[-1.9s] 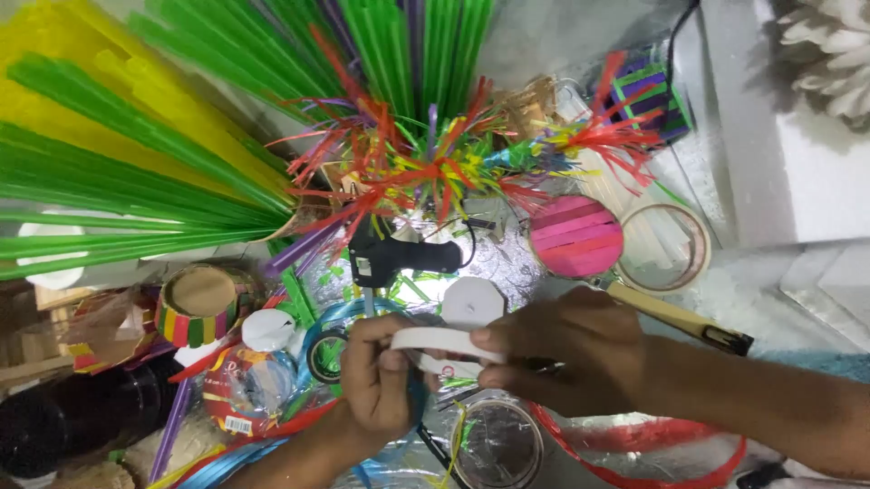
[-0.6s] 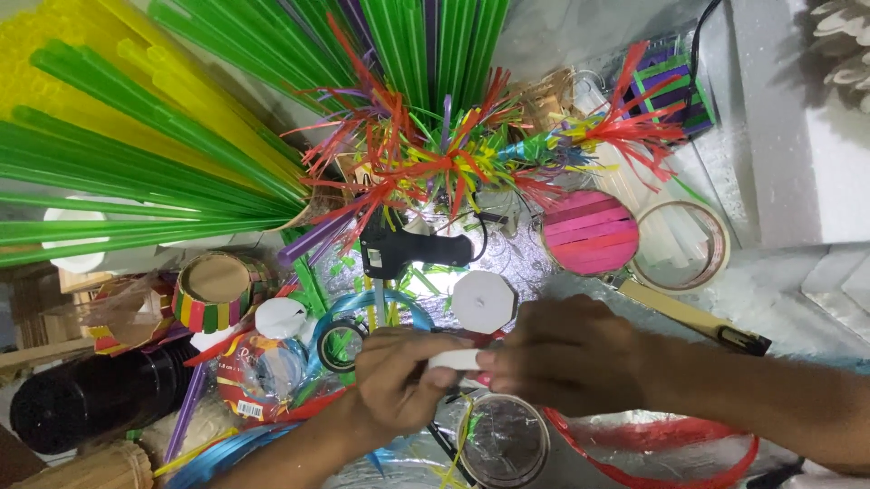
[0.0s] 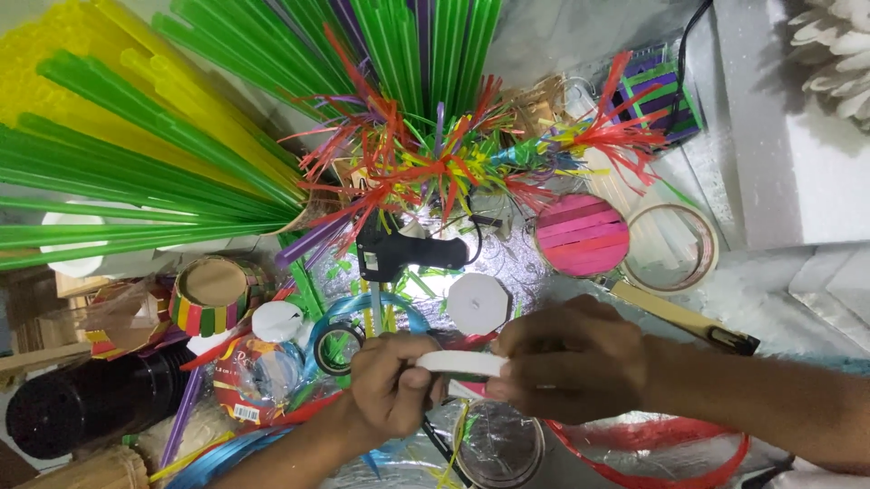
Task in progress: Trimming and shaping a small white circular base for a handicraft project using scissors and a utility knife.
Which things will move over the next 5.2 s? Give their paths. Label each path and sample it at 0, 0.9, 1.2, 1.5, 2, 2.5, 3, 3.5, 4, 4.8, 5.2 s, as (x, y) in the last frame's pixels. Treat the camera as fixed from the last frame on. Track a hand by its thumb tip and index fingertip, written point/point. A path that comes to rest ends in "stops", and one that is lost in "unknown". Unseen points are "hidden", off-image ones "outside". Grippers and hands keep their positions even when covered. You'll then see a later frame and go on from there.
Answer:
white tape roll: (462, 369) (469, 376) (461, 379) (469, 368) (417, 338) (431, 337) (427, 340) (428, 354) (425, 371) (420, 409) (420, 409)
white octagonal craft base: (477, 303) (477, 303) (477, 303) (477, 303) (477, 303) (477, 303) (477, 303) (477, 303) (477, 303) (479, 325) (473, 327)
left hand: (420, 373)/(446, 362) (410, 357)/(442, 346) (408, 344)/(439, 340) (455, 448)/(421, 331) (456, 376)/(439, 357) (467, 379)/(463, 351) (468, 379)/(466, 349) (466, 405)/(463, 394) (452, 414)/(444, 413) (485, 354)/(484, 287) (487, 372)/(473, 300)
right hand: (494, 382)/(502, 378) (501, 426)/(523, 389) (502, 388)/(490, 374) (510, 365)/(509, 353) (513, 382)/(502, 380) (487, 370)/(500, 378) (497, 352)/(488, 365) (497, 393)/(479, 394) (515, 316)/(502, 315) (494, 322)/(493, 319) (488, 318)/(477, 318)

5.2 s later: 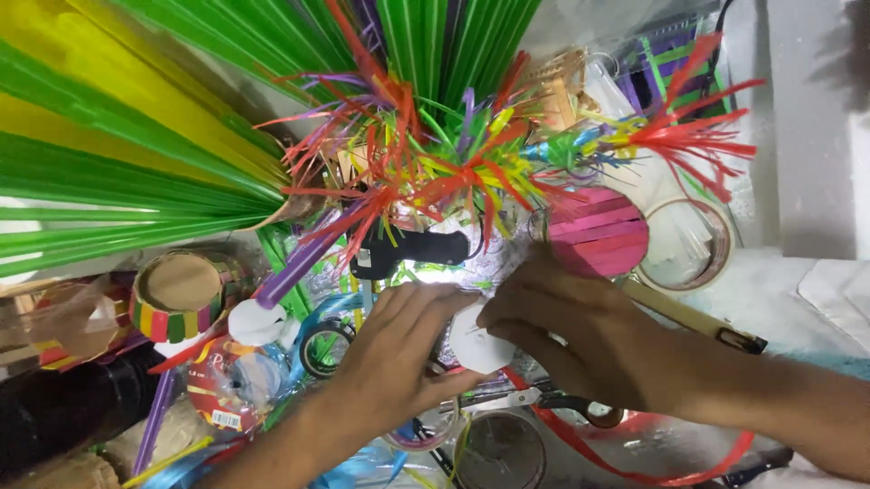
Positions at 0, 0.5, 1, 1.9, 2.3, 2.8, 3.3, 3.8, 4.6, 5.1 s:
left hand: (490, 375)/(476, 299) (485, 368)/(472, 301) (479, 370)/(468, 303) (475, 363)/(472, 301) (476, 364)/(468, 306) (477, 365)/(469, 305) (475, 366)/(463, 310) (476, 367)/(465, 307) (474, 366)/(463, 306) (478, 360)/(473, 318)
right hand: (498, 326)/(485, 325) (496, 317)/(503, 317) (502, 318)/(504, 315) (489, 328)/(508, 330) (486, 315)/(493, 314) (484, 321)/(501, 326) (482, 317)/(501, 319) (487, 318)/(499, 323) (479, 317)/(494, 319) (486, 331)/(482, 321)

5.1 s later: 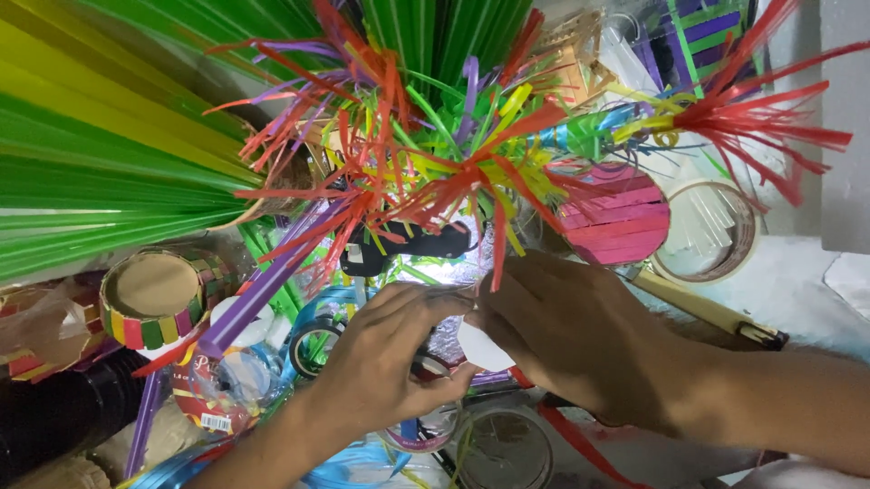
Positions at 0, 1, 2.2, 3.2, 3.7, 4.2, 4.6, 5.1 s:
white octagonal craft base: (485, 341) (491, 349) (451, 324) (448, 341) (451, 337) (425, 327) (420, 319) (395, 307)
black-handled scissors: (549, 398) (549, 398) (549, 398) (549, 398) (549, 398) (546, 396) (556, 398) (610, 363)
left hand: (479, 360)/(474, 316) (484, 369)/(473, 333) (460, 352)/(455, 336) (445, 346)/(448, 301) (452, 346)/(442, 302) (426, 320)/(419, 285) (430, 327)/(416, 278) (396, 322)/(382, 264)
right hand: (487, 329)/(483, 318) (496, 346)/(493, 329) (484, 341)/(477, 341) (493, 329)/(473, 256) (500, 340)/(494, 253) (611, 409)/(566, 397) (598, 419)/(565, 393) (683, 420)/(626, 353)

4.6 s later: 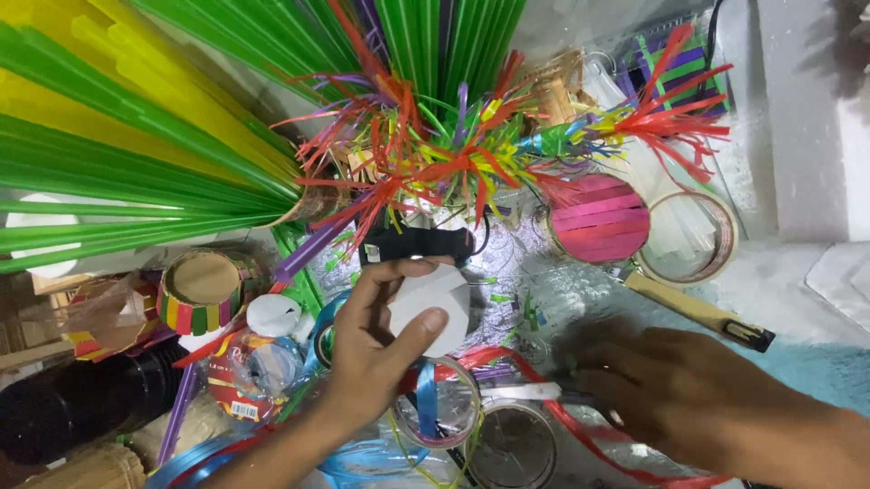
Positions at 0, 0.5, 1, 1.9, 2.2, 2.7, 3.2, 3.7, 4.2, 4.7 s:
white octagonal craft base: (430, 310) (408, 299) (420, 307) (425, 320) (426, 321) (429, 316) (429, 312) (456, 332) (470, 322) (471, 332)
black-handled scissors: (555, 391) (602, 353) (514, 337) (515, 338) (518, 334) (538, 306) (545, 307) (544, 311) (552, 313) (553, 308)
left hand: (438, 316)/(426, 275) (409, 311)/(397, 263) (433, 335)/(417, 285) (440, 357)/(416, 310) (439, 355)/(419, 313) (439, 339)/(428, 293) (432, 326)/(436, 312) (463, 349)/(481, 336) (491, 338)/(493, 314) (487, 362)/(462, 295)
right hand: (595, 412)/(564, 388) (673, 408)/(616, 345) (569, 388)/(535, 317) (556, 326)/(544, 307) (561, 321)/(546, 304) (591, 328)/(570, 288) (596, 325)/(577, 290) (589, 330)/(572, 294) (598, 327)/(578, 294) (606, 322)/(581, 290)

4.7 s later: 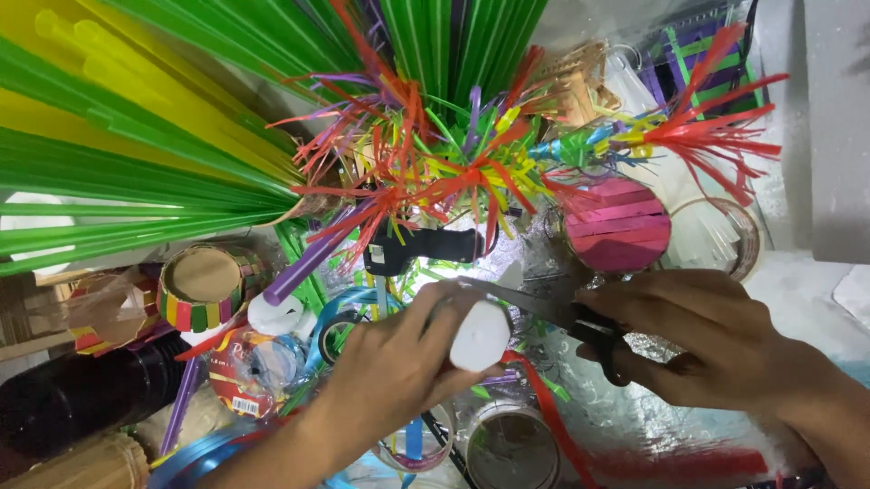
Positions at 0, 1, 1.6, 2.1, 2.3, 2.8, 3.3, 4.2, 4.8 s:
white octagonal craft base: (477, 336) (470, 317) (468, 317) (468, 317) (468, 317) (468, 317) (466, 317) (540, 339) (514, 323)
black-handled scissors: (564, 316) (543, 326) (529, 386) (532, 396) (530, 392) (516, 400) (545, 377) stops
small piece of white tape: hidden hidden (461, 389) (438, 400) hidden hidden hidden hidden hidden
left hand: (492, 369)/(469, 298) (477, 357)/(470, 282) (430, 347)/(442, 299) (418, 365)/(420, 361) (444, 384)/(443, 377) (402, 398)/(473, 372) (421, 387)/(456, 371) (481, 346)/(476, 336) (461, 352)/(485, 357)
right hand: (620, 333)/(594, 299) (601, 348)/(579, 309) (583, 367)/(552, 361) (592, 399)/(561, 393) (577, 397)/(580, 398) (573, 386)/(538, 383) (482, 360)/(458, 269) (544, 372)/(541, 312) (513, 369)/(508, 291)

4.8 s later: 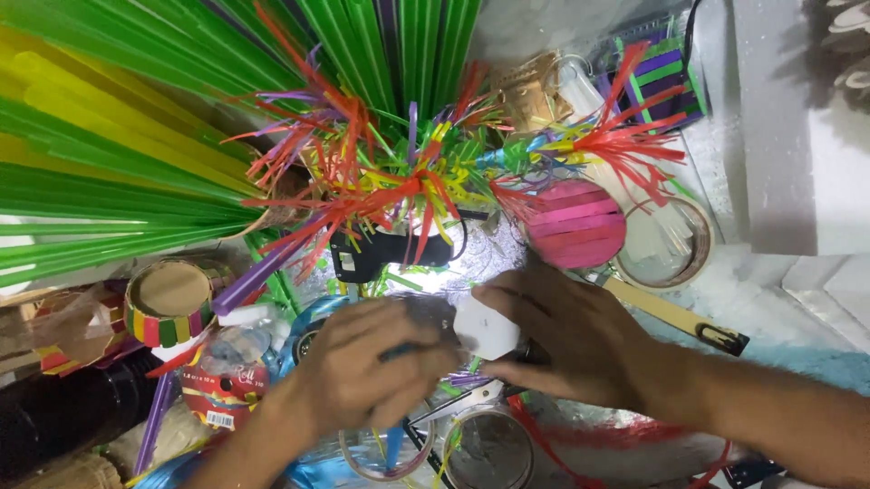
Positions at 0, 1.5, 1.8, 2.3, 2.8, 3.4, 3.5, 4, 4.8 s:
small piece of white tape: hidden hidden (519, 465) (524, 450) (529, 435) (513, 437) (505, 441) hidden hidden
left hand: (432, 354)/(456, 357) (471, 471)/(511, 457) (464, 478)/(497, 465) (482, 468)/(520, 439) (474, 471)/(534, 437) (486, 437)/(506, 428) (486, 435)/(496, 427) (495, 434)/(499, 429) (479, 359)/(481, 314)
right hand: (488, 368)/(479, 293) (558, 484)/(548, 469) (548, 464)/(535, 458) (566, 474)/(564, 463) (543, 438)/(544, 432) (519, 430)/(525, 438) (518, 442)/(511, 439) (514, 436)/(514, 433) (547, 315)/(531, 292)

